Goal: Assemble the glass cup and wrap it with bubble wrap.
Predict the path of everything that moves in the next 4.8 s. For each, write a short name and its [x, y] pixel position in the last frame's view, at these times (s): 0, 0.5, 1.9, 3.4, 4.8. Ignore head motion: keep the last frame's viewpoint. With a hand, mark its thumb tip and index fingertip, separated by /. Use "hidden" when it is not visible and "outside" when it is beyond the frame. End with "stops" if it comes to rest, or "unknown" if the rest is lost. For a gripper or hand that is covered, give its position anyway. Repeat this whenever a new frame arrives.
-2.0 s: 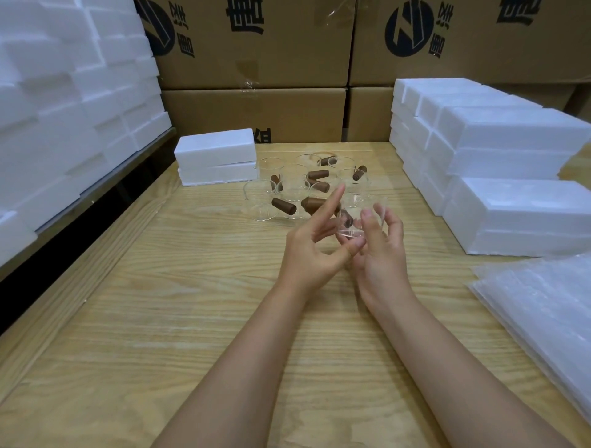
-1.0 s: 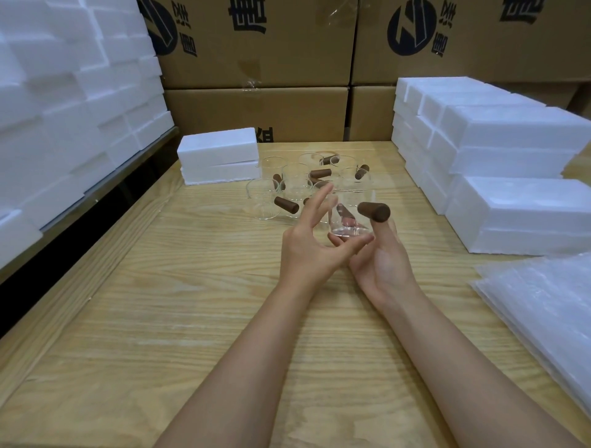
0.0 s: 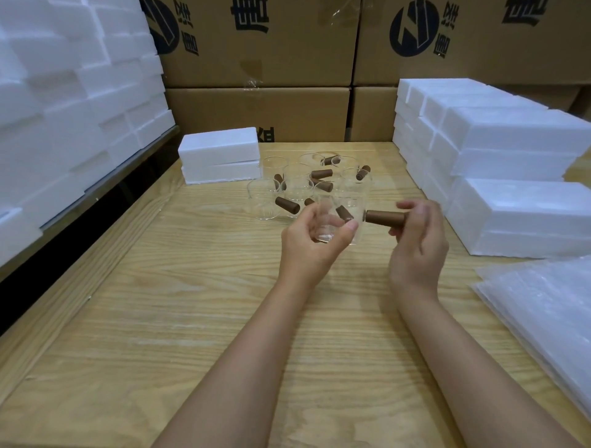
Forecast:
glass cup with wooden handle: [338, 220] [345, 225] [331, 233] [343, 218] [342, 228]
left hand: [356, 222]/[338, 207] [364, 233]/[350, 204] [332, 213]/[344, 221] [359, 250]/[336, 195] [354, 252]/[340, 200]
right hand: [417, 204]/[394, 207] [401, 207]/[392, 240] [345, 224]/[336, 222] [377, 213]/[379, 217] [373, 222]/[375, 221]

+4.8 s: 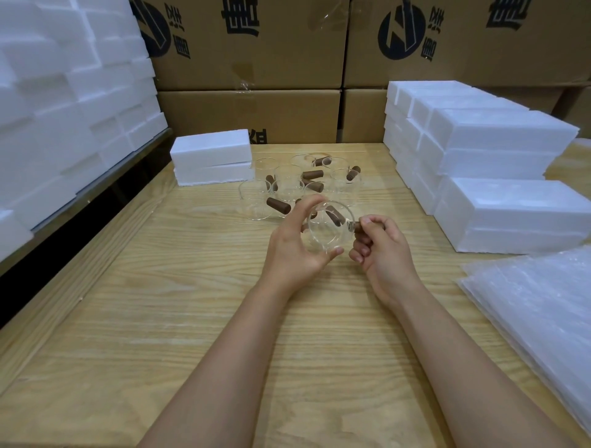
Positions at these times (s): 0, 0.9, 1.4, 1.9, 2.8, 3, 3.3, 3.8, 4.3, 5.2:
glass cup with wooden handle: [331, 227] [327, 242] [330, 243] [327, 243] [327, 243] [327, 243] [327, 243] [328, 249] [311, 239] [325, 234]
bubble wrap bag: hidden hidden hidden hidden [341, 231] [340, 216] [287, 204] [275, 217] [276, 212] [328, 239]
left hand: [343, 250]/[328, 199] [347, 262]/[317, 221] [345, 262]/[316, 222] [357, 261]/[317, 192] [315, 208]/[291, 167] [293, 192]/[293, 194] [216, 161]/[220, 168] [241, 187]/[252, 183] [271, 189]/[284, 181] [335, 181]/[337, 176]
right hand: [361, 221]/[363, 219] [357, 227]/[357, 227] [511, 225]/[529, 246] unknown

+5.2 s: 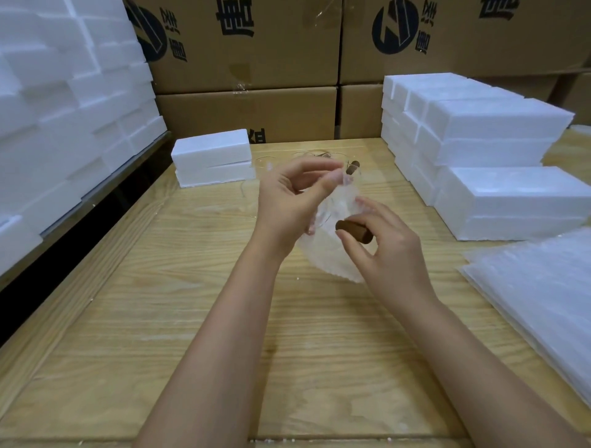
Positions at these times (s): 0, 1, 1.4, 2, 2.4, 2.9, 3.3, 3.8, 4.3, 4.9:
glass cup with wooden handle: [328, 226] [352, 232] [345, 233] [350, 237] [334, 226] [336, 221] [338, 230] [338, 239] [346, 250] [348, 248]
bubble wrap bag: [331, 231] [357, 216] [351, 218] [354, 219] [334, 203] [356, 196] [375, 193] [368, 202] [354, 226] [353, 248]
left hand: [335, 173]/[338, 168] [342, 223]/[338, 207] [342, 206]/[333, 196] [350, 209]/[338, 199] [325, 198]/[322, 193] [337, 202]/[335, 199] [329, 206]/[325, 205] [328, 213]/[333, 219] [344, 244]/[350, 228] [340, 241]/[357, 221]
right hand: [340, 232]/[343, 228] [365, 217]/[371, 218] [345, 230]/[347, 236] [385, 209]/[374, 219] [379, 209]/[379, 213] [339, 221]/[343, 216] [372, 209]/[383, 203] [367, 212]/[371, 212] [340, 237]/[353, 213] [351, 229]/[330, 214]

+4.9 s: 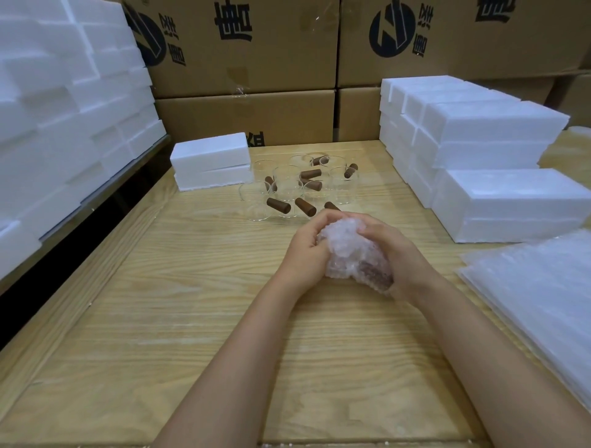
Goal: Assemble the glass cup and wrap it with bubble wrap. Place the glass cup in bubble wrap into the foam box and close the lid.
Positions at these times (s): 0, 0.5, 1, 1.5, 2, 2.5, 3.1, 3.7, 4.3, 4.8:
glass cup with wooden handle: [345, 251] [352, 253] [360, 243] [357, 247] [352, 243] [350, 229] [345, 230] [256, 229] stops
bubble wrap bag: [351, 251] [352, 251] [361, 241] [357, 245] [351, 242] [355, 229] [348, 229] [258, 228] stops
left hand: [337, 244]/[354, 224] [349, 239]/[366, 228] [359, 252]/[367, 214] [356, 244]/[365, 219] [358, 245]/[356, 210] [368, 253]/[342, 205] [365, 252]/[334, 195] [271, 234]/[245, 207] unknown
right hand: [348, 233]/[328, 217] [357, 240]/[347, 225] [367, 245]/[358, 224] [368, 240]/[357, 220] [361, 246]/[353, 212] [389, 217]/[379, 205] [380, 213]/[379, 212] [339, 229]/[332, 212] unknown

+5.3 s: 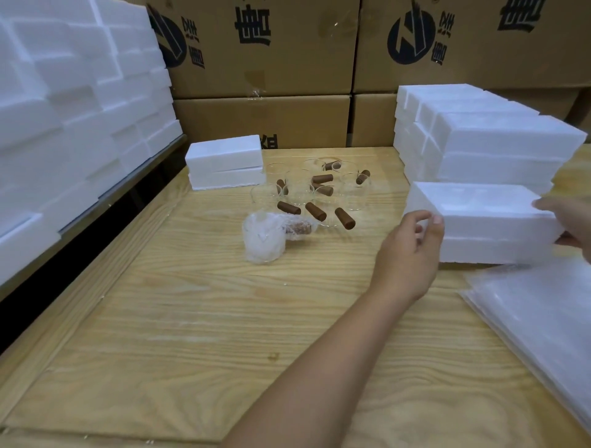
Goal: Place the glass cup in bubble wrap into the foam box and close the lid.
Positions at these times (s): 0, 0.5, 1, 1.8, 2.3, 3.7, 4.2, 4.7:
glass cup with wooden handle: [266, 236] [266, 236] [266, 236] [267, 232] [307, 217] [338, 226] [338, 231] [331, 230]
bubble wrap bag: [268, 236] [268, 236] [268, 236] [269, 231] [309, 216] [339, 225] [339, 231] [333, 229]
white foam box base: [482, 211] [424, 215] [357, 287] [358, 296] stops
white foam box lid: [485, 248] [425, 255] [424, 239] stops
left hand: [437, 216]/[435, 216] [368, 219]/[376, 231] [292, 248]/[271, 265] [283, 248]/[251, 206] [324, 243]/[298, 189] [317, 208]/[334, 213] [320, 249]/[327, 201] [314, 255]/[322, 200]
right hand: [527, 204]/[532, 209] [496, 174]/[489, 214] [410, 253]/[430, 271] [312, 222]/[307, 207] [344, 222]/[342, 208] [392, 204]/[398, 248] [385, 210]/[387, 248] [378, 217]/[385, 245]

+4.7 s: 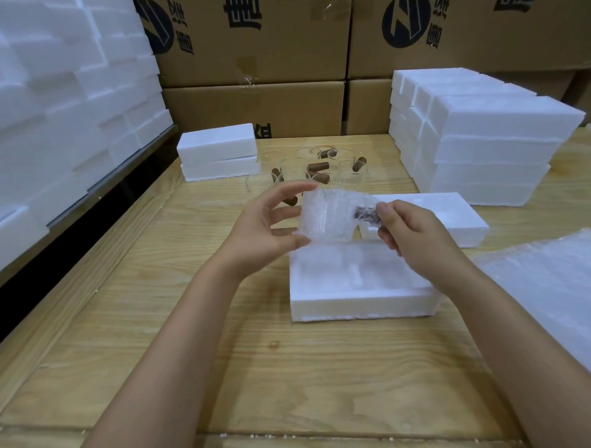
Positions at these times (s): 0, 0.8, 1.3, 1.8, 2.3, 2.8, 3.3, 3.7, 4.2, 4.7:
glass cup with wooden handle: [330, 215] [330, 256] [329, 257] [330, 254] [329, 257] [329, 257] hidden hidden hidden hidden
bubble wrap bag: [331, 214] [332, 255] [332, 256] [332, 254] [332, 256] [332, 256] hidden hidden hidden hidden
white foam box lid: [434, 217] [434, 217] [434, 217] [434, 217] [411, 208] [367, 164] [361, 225] [384, 235] [369, 247] [367, 250]
left hand: [312, 243]/[320, 185] [311, 275]/[333, 252] [322, 243]/[324, 215] [319, 249]/[326, 227] [287, 215]/[311, 210] [270, 199]/[287, 199] [283, 209]/[282, 198] [300, 222]/[296, 206] [291, 224]/[297, 219] [297, 220]/[299, 223]
right hand: [377, 202]/[384, 230] [369, 249]/[379, 258] [363, 260]/[370, 255] [353, 245]/[348, 234] [430, 225]/[412, 213] [389, 206]/[391, 185] [449, 186]/[403, 168] [441, 213]/[406, 201] [414, 216]/[399, 227] [417, 213]/[421, 223]

